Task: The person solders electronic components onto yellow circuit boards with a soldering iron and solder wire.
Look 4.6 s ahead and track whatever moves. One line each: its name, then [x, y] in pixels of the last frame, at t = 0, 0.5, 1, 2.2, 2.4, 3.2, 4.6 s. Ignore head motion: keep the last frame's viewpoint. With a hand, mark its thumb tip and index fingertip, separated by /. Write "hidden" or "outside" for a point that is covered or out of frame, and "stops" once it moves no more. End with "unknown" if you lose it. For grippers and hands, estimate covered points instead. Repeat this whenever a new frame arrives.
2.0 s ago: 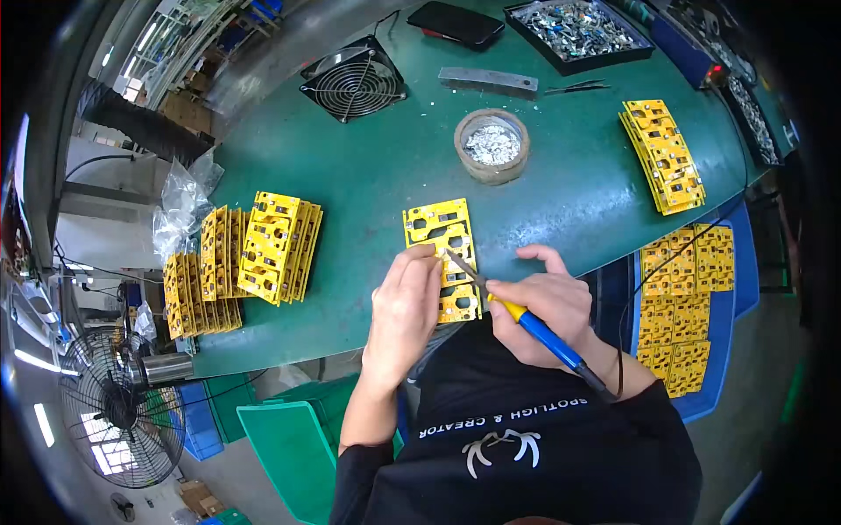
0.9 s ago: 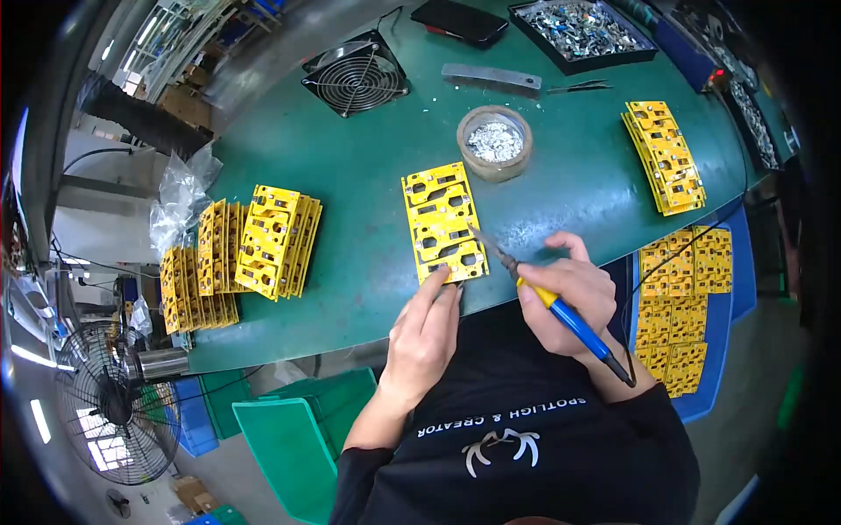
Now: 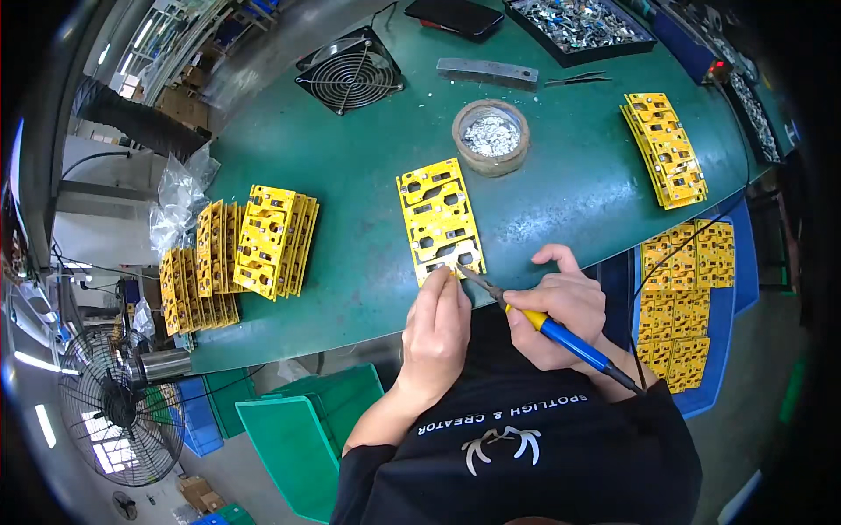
blue and yellow soldering iron: [545, 325] [543, 325] [542, 327] [566, 293] [555, 239] [511, 252] [696, 223]
yellow circuit board: [440, 220] [441, 220] [440, 221] [440, 222] [440, 222] [455, 227] [687, 148]
solder wire: hidden hidden hidden [457, 291] [454, 291] [458, 287] [419, 271]
left hand: [457, 289]/[453, 276] [453, 291]/[450, 275] [443, 301]/[449, 283] [447, 304]/[448, 292] [447, 301]/[445, 292] [451, 298]/[453, 295] [403, 282]/[406, 274]
right hand: [512, 312]/[512, 303] [509, 312]/[508, 303] [509, 314]/[509, 305] [531, 274]/[530, 258] [526, 225]/[528, 200] [482, 290]/[493, 222] [659, 205]/[696, 175]

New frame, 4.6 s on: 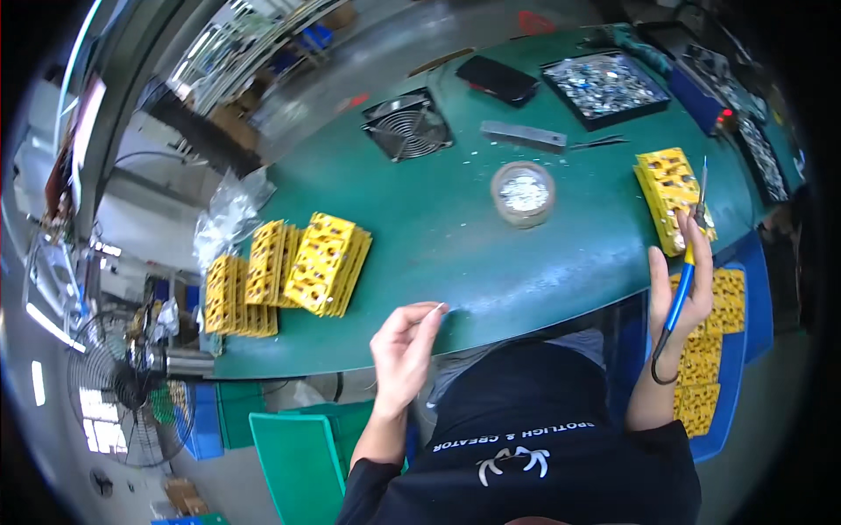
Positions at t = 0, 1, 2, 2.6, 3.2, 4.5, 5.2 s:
blue and yellow soldering iron: [689, 262] [520, 313] [560, 202] [549, 274] [556, 291] [509, 329] [559, 275]
yellow circuit board: [319, 262] [319, 262] [319, 262] [317, 267] [384, 275] [459, 295] [466, 297]
solder wire: [448, 308] [477, 325] [439, 312] hidden hidden [466, 332] [459, 303]
left hand: [433, 316]/[436, 310] [482, 329]/[478, 322] [436, 320]/[436, 318] [329, 292]/[289, 273] [393, 317]/[355, 284] [459, 340]/[458, 334] [459, 310]/[457, 304]
right hand: [656, 251]/[688, 220] [496, 315]/[491, 292] [544, 196]/[542, 171] [531, 271]/[530, 253] [534, 285]/[536, 266] [491, 326]/[485, 308] [539, 269]/[545, 236]

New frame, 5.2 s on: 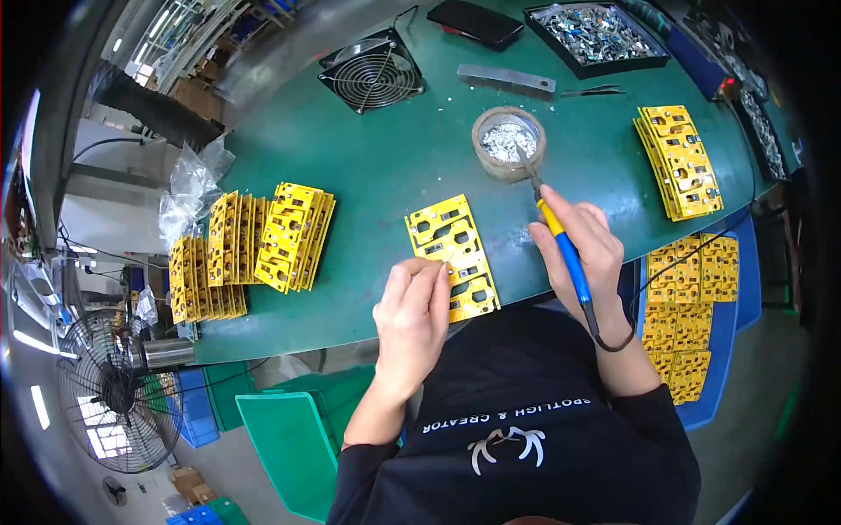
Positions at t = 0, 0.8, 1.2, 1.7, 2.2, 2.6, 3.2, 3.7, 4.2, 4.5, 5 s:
blue and yellow soldering iron: [560, 235] [541, 295] [539, 294] [538, 297] [541, 296] [547, 289] [566, 248] [544, 321] [540, 318] [536, 315] [533, 317]
yellow circuit board: [452, 260] [452, 256] [452, 257] [452, 258] [452, 259] [452, 256] [433, 223] stops
left hand: [444, 273]/[442, 266] [459, 271]/[455, 260] [461, 272]/[456, 260] [452, 277]/[447, 250] [448, 283]/[445, 253] [446, 291]/[442, 250] [427, 250]/[421, 233] [446, 288]/[443, 282] [454, 288]/[447, 275] [456, 287]/[450, 277] [447, 290]/[446, 273]
right hand: [535, 227]/[544, 190] [508, 289]/[509, 267] [504, 287]/[506, 270] [502, 289]/[506, 273] [507, 286]/[510, 271] [511, 281]/[515, 262] [536, 235]/[545, 207] [510, 308]/[512, 294] [510, 304]/[506, 289] stops

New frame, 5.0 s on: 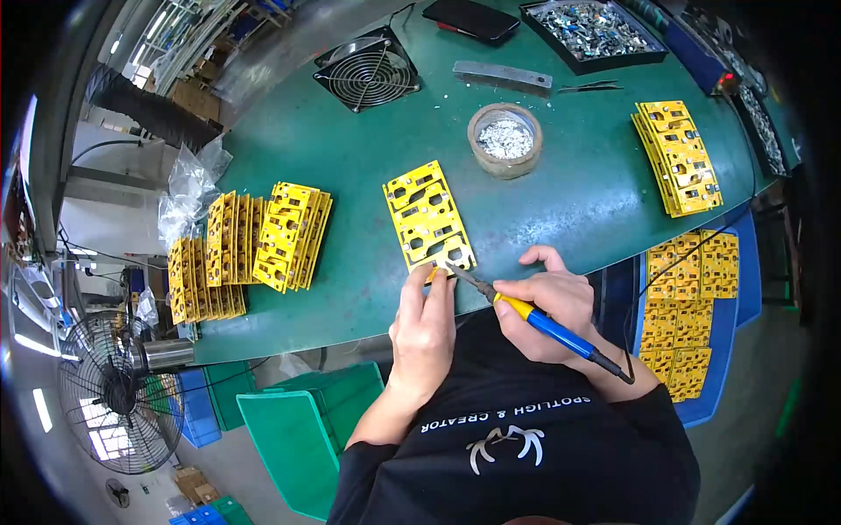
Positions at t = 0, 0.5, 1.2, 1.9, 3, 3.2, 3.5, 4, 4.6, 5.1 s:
blue and yellow soldering iron: [531, 315] [530, 318] [560, 306] [565, 303] [566, 230] [564, 259] [543, 294] [535, 295] [531, 293] [527, 293]
yellow circuit board: [430, 220] [430, 220] [430, 233] [452, 252] [444, 255] stops
solder wire: hidden hidden hidden hidden [403, 283] [432, 266] [417, 269] [427, 264] [430, 264] hidden
left hand: [446, 288]/[444, 271] [429, 301]/[437, 264] [457, 299]/[458, 272] [427, 222]/[425, 205] [412, 277]/[406, 278] [426, 273]/[425, 265] [442, 268]/[440, 259] [447, 265]/[443, 254] [448, 274]/[445, 254] [445, 267]/[440, 250]
right hand: [502, 303]/[500, 290] [498, 308]/[498, 294] [528, 289]/[527, 269] [536, 288]/[536, 266] [540, 214]/[543, 188] [531, 242]/[534, 218] [509, 280]/[509, 260] [501, 284]/[502, 269] [494, 283]/[499, 269] [491, 284]/[496, 270]

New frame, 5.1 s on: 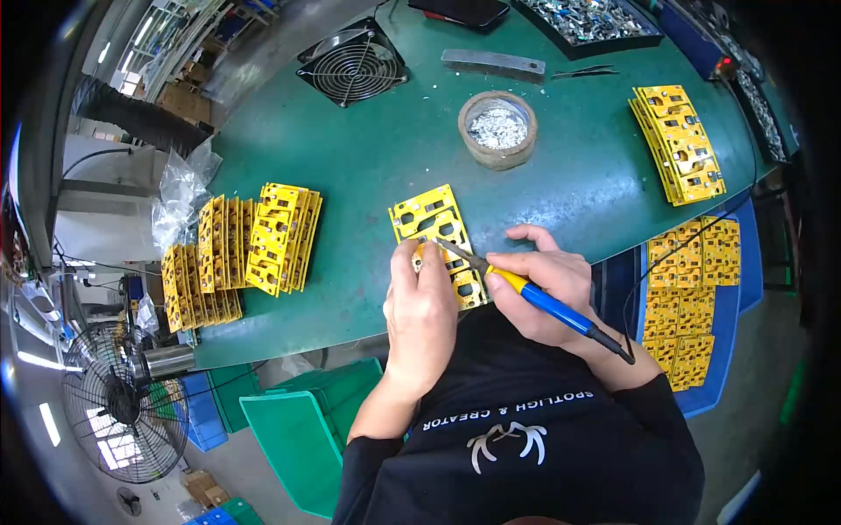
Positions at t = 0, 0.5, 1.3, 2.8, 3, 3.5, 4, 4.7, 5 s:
blue and yellow soldering iron: [526, 289] [526, 289] [531, 290] [547, 315] [538, 322] [535, 318] stops
yellow circuit board: [438, 251] [438, 251] [438, 250] [421, 219] stops
left hand: [440, 263]/[434, 246] [433, 279]/[425, 240] [428, 288]/[424, 240] [427, 290]/[422, 286] [436, 290]/[431, 282] [443, 289]/[438, 278] [445, 287]/[438, 277] [446, 289]/[441, 279] [437, 287]/[433, 271]
right hand: [488, 280]/[493, 266] [493, 277]/[492, 263] [493, 277]/[499, 263] [512, 299]/[511, 283] [505, 308]/[502, 297] [501, 305]/[499, 292] [503, 304]/[498, 290] [495, 307]/[496, 296] [495, 307]/[498, 296]

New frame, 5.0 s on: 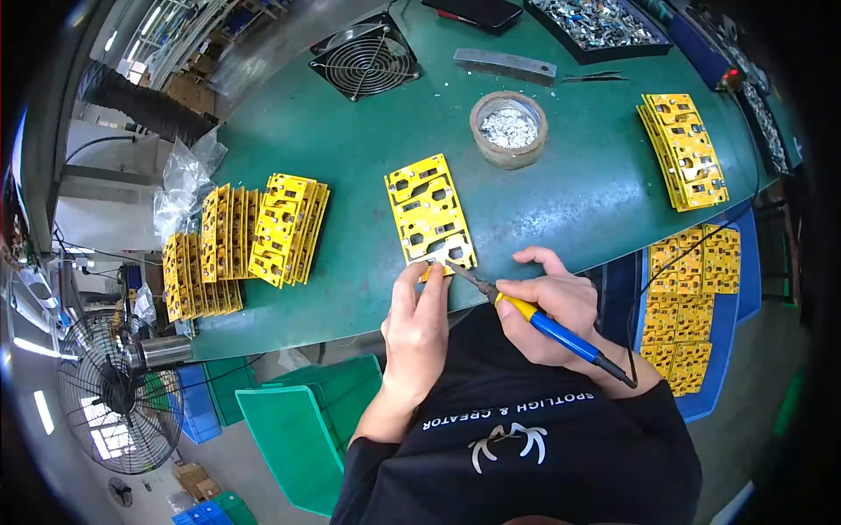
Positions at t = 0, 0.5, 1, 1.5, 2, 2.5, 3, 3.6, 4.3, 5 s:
blue and yellow soldering iron: [535, 316] [537, 319] [546, 308] [568, 229] [506, 255] [576, 235] [726, 204] [691, 224] [519, 282] [566, 253]
yellow circuit board: [430, 215] [430, 215] [429, 215] [449, 233] [449, 236] [515, 202] [688, 137] stops
yellow circuit board: [281, 228] [281, 228] [281, 228] [281, 228] [281, 228] [271, 228] [264, 230] [383, 236] [455, 244] [456, 245]
solder wire: hidden hidden hidden hidden hidden hidden hidden hidden [423, 303] [438, 249]
left hand: [442, 284]/[439, 267] [427, 301]/[438, 262] [428, 299]/[439, 261] [495, 306]/[497, 290] [278, 263]/[266, 251] [271, 261]/[243, 247] [267, 260]/[243, 253] [387, 281]/[348, 255] [439, 302]/[427, 287] [435, 262]/[435, 251]
right hand: [500, 305]/[505, 294] [501, 307]/[506, 296] [515, 292]/[514, 278] [541, 218]/[548, 188] [466, 304]/[485, 220] [526, 267]/[566, 189] [685, 180]/[735, 158] [640, 208]/[691, 169] [490, 289]/[494, 247] [536, 237]/[544, 202]

